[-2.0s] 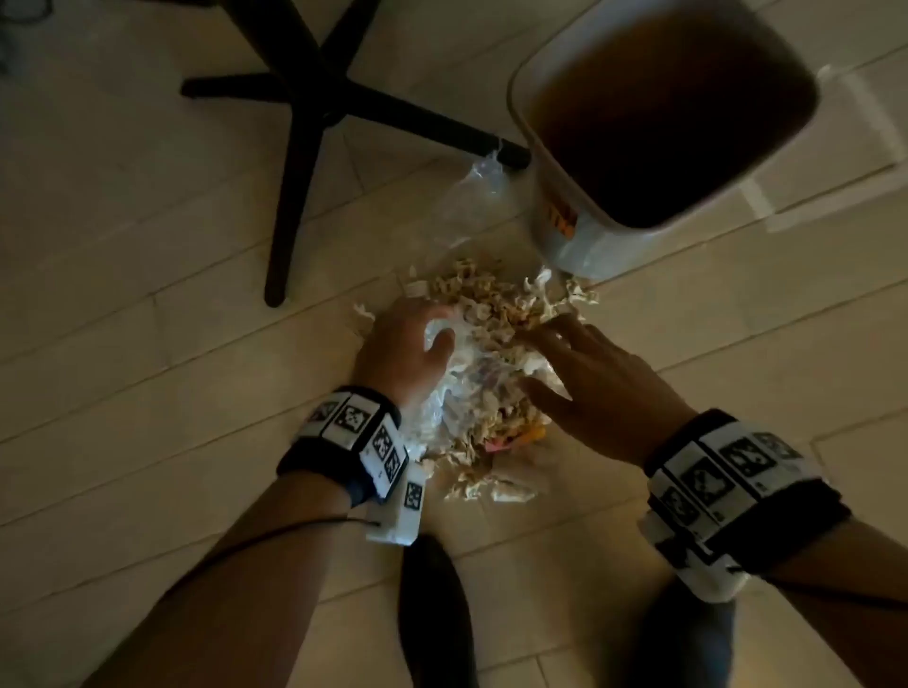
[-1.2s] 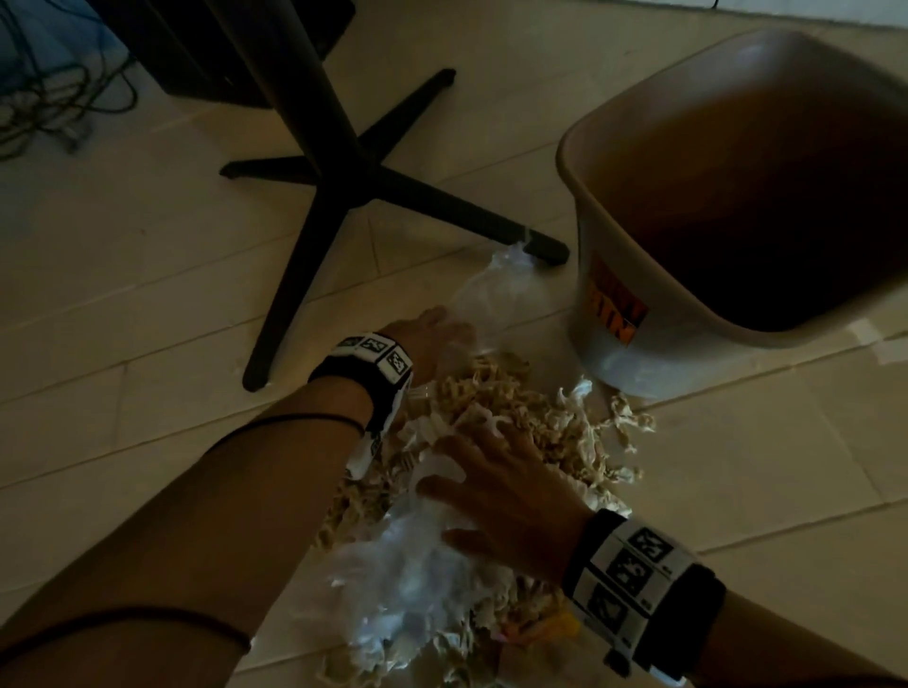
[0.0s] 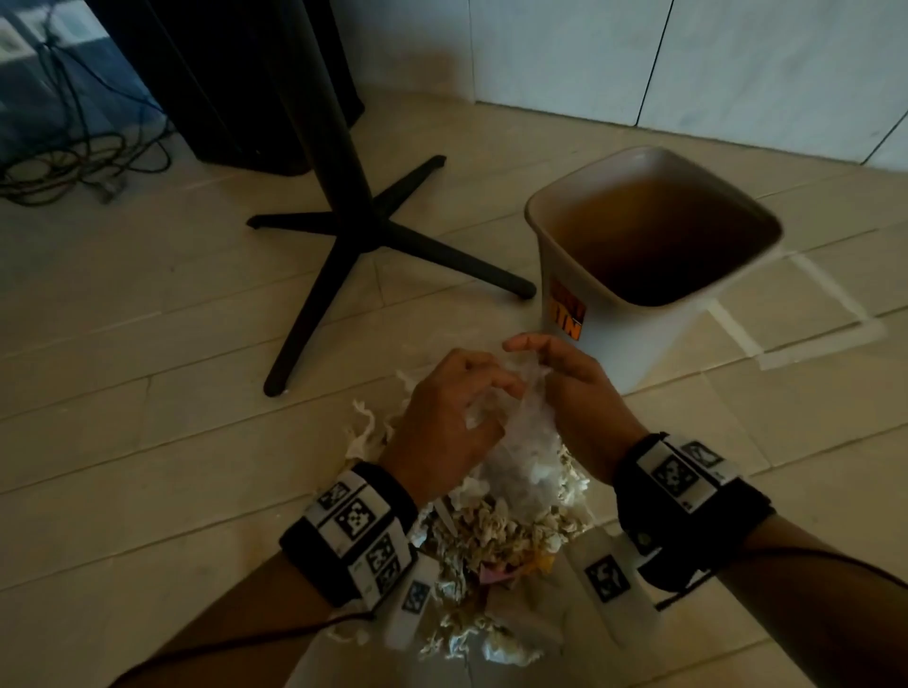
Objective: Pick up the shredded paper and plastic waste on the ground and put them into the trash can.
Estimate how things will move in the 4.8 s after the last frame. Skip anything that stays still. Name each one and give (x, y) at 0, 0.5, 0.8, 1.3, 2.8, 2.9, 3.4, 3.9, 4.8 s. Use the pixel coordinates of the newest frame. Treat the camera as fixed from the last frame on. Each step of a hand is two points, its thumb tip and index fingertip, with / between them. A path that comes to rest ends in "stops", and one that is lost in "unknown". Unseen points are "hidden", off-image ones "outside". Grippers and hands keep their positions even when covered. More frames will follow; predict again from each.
clear plastic wrapper: (451, 355) (506, 367) (570, 399) (590, 370) hidden hidden hidden hidden hidden
crumpled whitish plastic bag: (522, 437) (588, 438) (611, 457) (667, 437) hidden hidden hidden hidden hidden
clump of shredded paper: hidden hidden hidden hidden (483, 442) (482, 446) (489, 401) (564, 397) (579, 411)
left hand: (506, 415)/(518, 393) (559, 444)/(577, 388) (577, 402)/(585, 371) (603, 408)/(620, 375) (467, 463)/(490, 441) (470, 458)/(485, 446) (495, 399)/(499, 376) (591, 431)/(577, 399) (598, 441)/(572, 392)
right hand: (544, 392)/(507, 351) (574, 371)/(559, 344) (580, 349)/(530, 368) (604, 345)/(593, 327) (598, 230)/(625, 161) (616, 211)/(637, 143) (527, 346)/(532, 325) (594, 327)/(542, 358) (559, 413)/(570, 402)

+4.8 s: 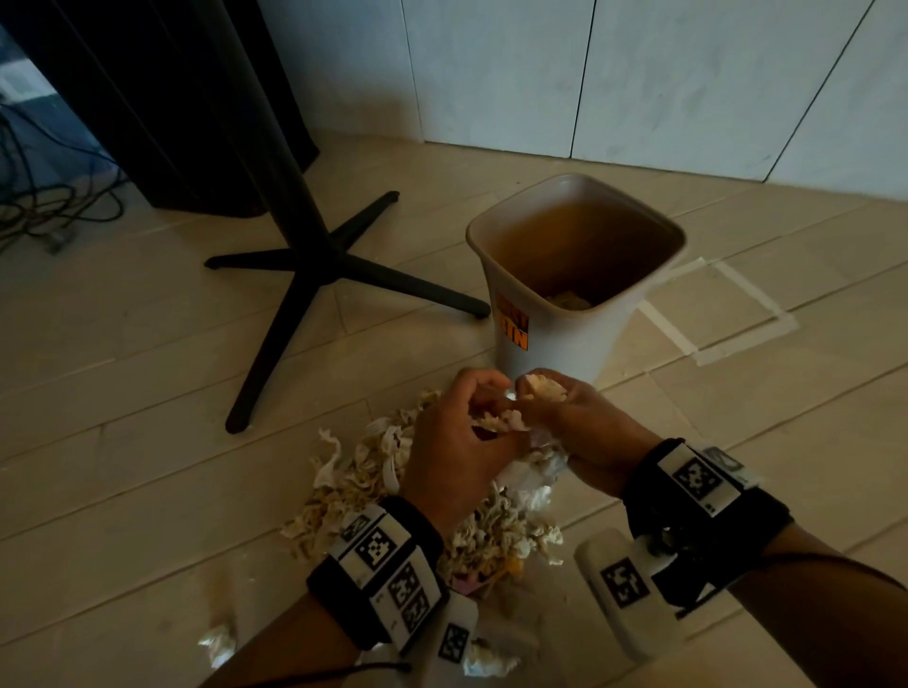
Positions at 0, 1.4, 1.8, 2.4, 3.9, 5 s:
clump of shredded paper: hidden (513, 445) (497, 409) (537, 418) (561, 292) hidden
paper shreds with white plastic fork: hidden hidden hidden hidden (450, 438) (530, 423)
left hand: (541, 434)/(514, 391) (488, 459)/(518, 447) (480, 420)/(485, 382) (557, 433)/(533, 401) (443, 441)/(460, 427) (539, 439)/(524, 396)
right hand: (506, 412)/(514, 401) (558, 230)/(568, 197) (613, 304)/(608, 292) (519, 366)/(502, 392) (551, 234)/(550, 205) (524, 385)/(504, 400)

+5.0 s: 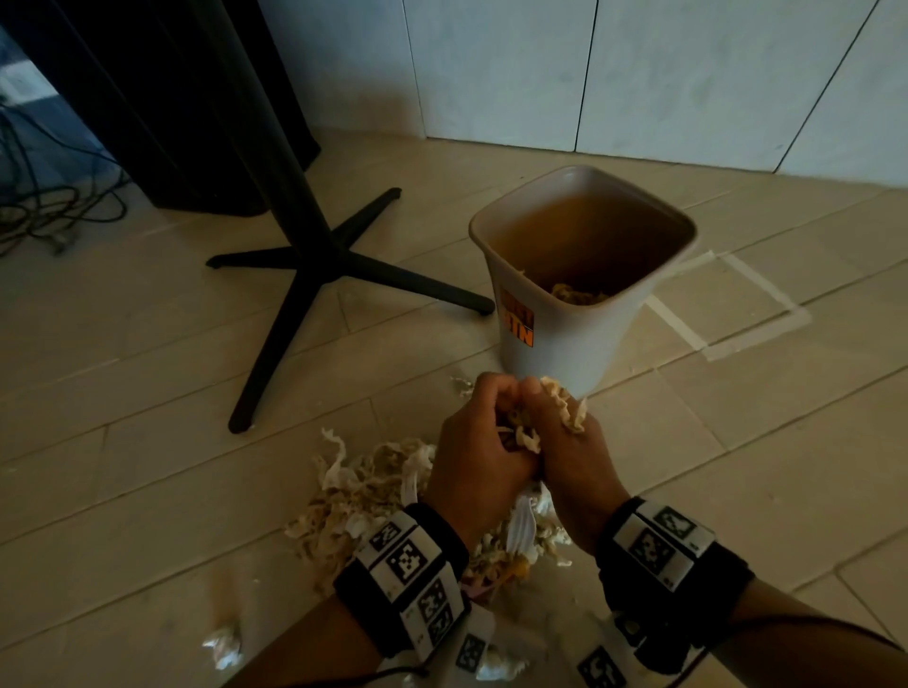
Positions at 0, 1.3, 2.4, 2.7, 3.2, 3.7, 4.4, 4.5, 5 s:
paper shreds with white plastic fork: (536, 423) (596, 224) hidden hidden hidden hidden hidden hidden hidden
clump of paper shreds and white tissue: hidden (543, 483) (496, 377) (539, 399) (561, 442) (636, 383) (616, 235) (606, 240) hidden
clump of shredded paper: hidden hidden hidden hidden hidden (529, 463) (529, 463) (533, 465) (511, 473)
left hand: (546, 440)/(530, 395) (526, 505)/(553, 464) (491, 369)/(489, 348) (540, 385)/(542, 364) (580, 451)/(569, 383) (486, 415)/(492, 384) (540, 472)/(521, 425) (547, 492)/(542, 444) (516, 469)/(519, 458)
right hand: (530, 384)/(509, 399) (586, 121)/(585, 170) (532, 331)/(522, 331) (560, 344)/(489, 370) (572, 365)/(530, 403) (600, 305)/(607, 359) (581, 184)/(591, 180) (575, 197)/(583, 189) (596, 207)/(603, 178)

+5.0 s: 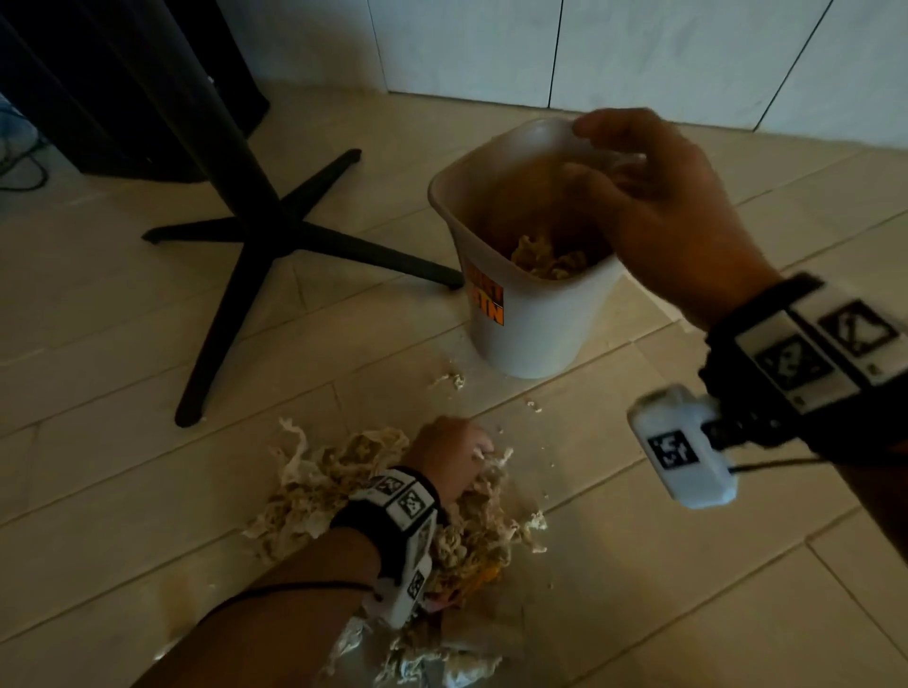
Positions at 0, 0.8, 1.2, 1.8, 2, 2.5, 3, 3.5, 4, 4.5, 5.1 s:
clump of shredded paper: (482, 460) (537, 435) (559, 467) (629, 271) (621, 197) (546, 258) hidden hidden hidden hidden hidden
small clump of shredded paper: hidden hidden hidden hidden (488, 484) (498, 496) (479, 389) (561, 465) (575, 343) (588, 223) hidden
paper shreds with pink and orange wrappers: (465, 576) (465, 576) (465, 576) (465, 576) (465, 576) (465, 576) (465, 576) (465, 576) (465, 576) (504, 561) (501, 555)
left hand: (488, 456)/(491, 443) (555, 436)/(552, 414) (566, 511)/(570, 449) (480, 479)/(479, 431) (500, 486)/(504, 445) (496, 480)/(506, 480) (506, 383)/(498, 369) (583, 469)/(588, 444) (525, 448)/(529, 428) (498, 600)/(543, 532) (487, 553)/(510, 542)
right hand: (569, 162)/(577, 127) (542, 344)/(485, 419) (532, 379)/(520, 427) (546, 173)/(569, 243) (558, 82)/(578, 142) (521, 208)/(527, 216) (557, 321)/(540, 318) (559, 381)/(514, 422) (620, 248)/(617, 338) (551, 132)/(548, 160) (544, 201)/(540, 173)

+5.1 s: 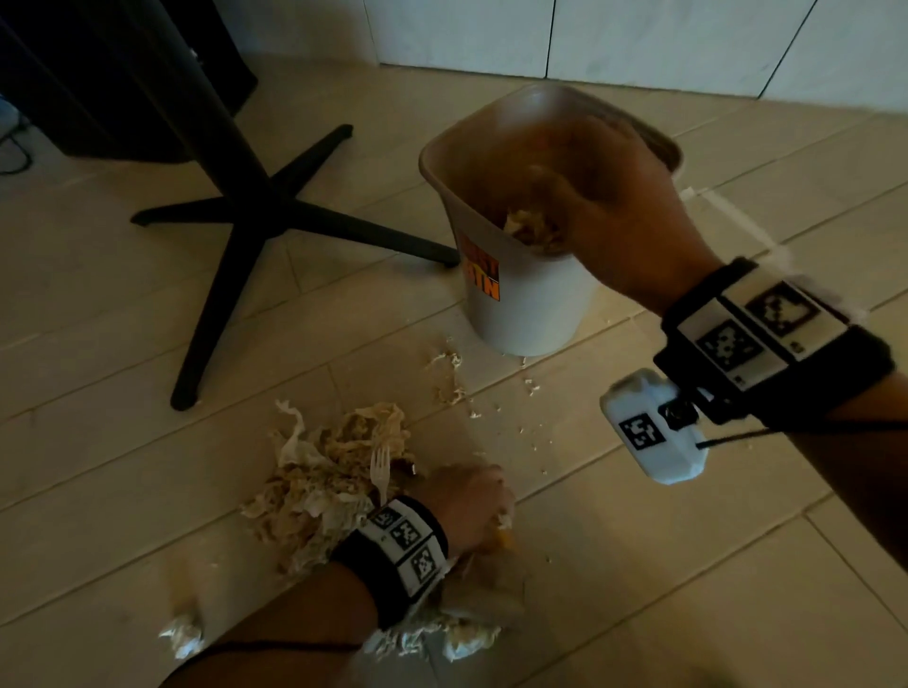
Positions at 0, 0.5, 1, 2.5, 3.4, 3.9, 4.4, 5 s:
paper shreds with pink and orange wrappers: (499, 531) (470, 423) (522, 446) (573, 138) (541, 226) stops
left hand: (486, 529)/(508, 517) (471, 393)/(472, 362) (549, 426)/(544, 403) (457, 445)/(458, 437) (462, 376)/(456, 337) (479, 430)/(477, 392) (461, 456)/(477, 424) (489, 461)/(493, 412)
right hand: (538, 164)/(534, 136) (554, 346)/(541, 352) (542, 366)/(476, 427) (526, 53)/(560, 68) (637, 277)/(626, 258) (514, 416)/(519, 379) (506, 484)/(483, 453) (527, 471)/(519, 434)

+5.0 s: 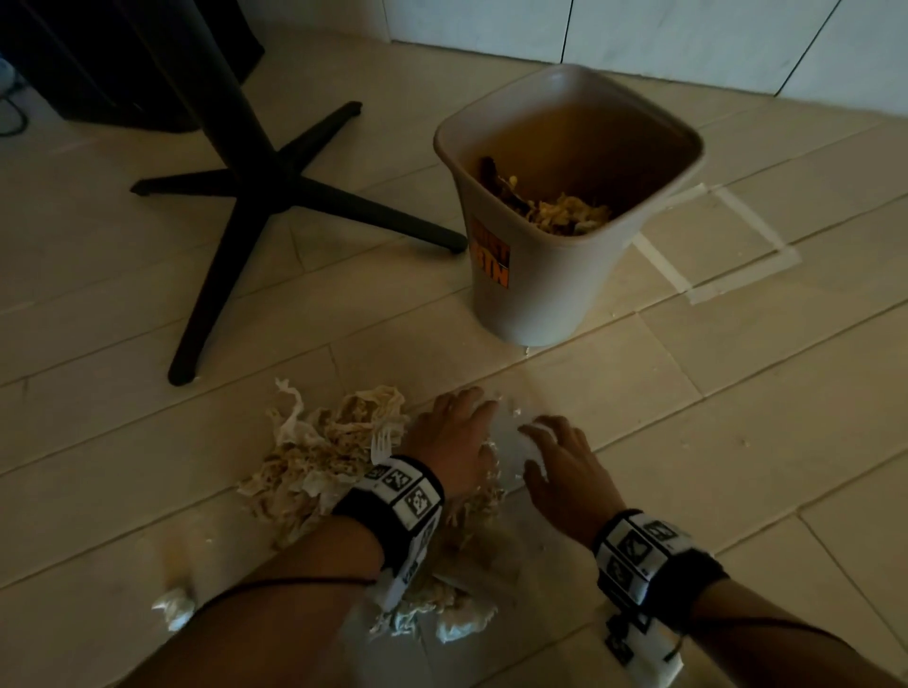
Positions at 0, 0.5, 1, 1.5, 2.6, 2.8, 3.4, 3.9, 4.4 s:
small bunch of paper scraps: (482, 485) (496, 489) (500, 467) (539, 456) (620, 136) (575, 189) hidden hidden hidden
clump of shredded paper: hidden hidden hidden (276, 486) (276, 486) (276, 486) (305, 456) (323, 384) (507, 449)
left hand: (488, 448)/(495, 400) (479, 500)/(494, 468) (508, 457)/(522, 451) (552, 511)/(552, 502) (462, 469)/(470, 456) (420, 456)/(422, 430) (335, 466)/(324, 442) (354, 399)/(350, 376) (519, 443)/(519, 395)
right hand: (526, 460)/(519, 423) (521, 485)/(496, 448) (535, 435)/(502, 459) (542, 425)/(502, 459) outside/(555, 62) (532, 63)/(528, 101) (500, 294)/(479, 270) (442, 382)/(445, 383) (485, 355)/(462, 385)

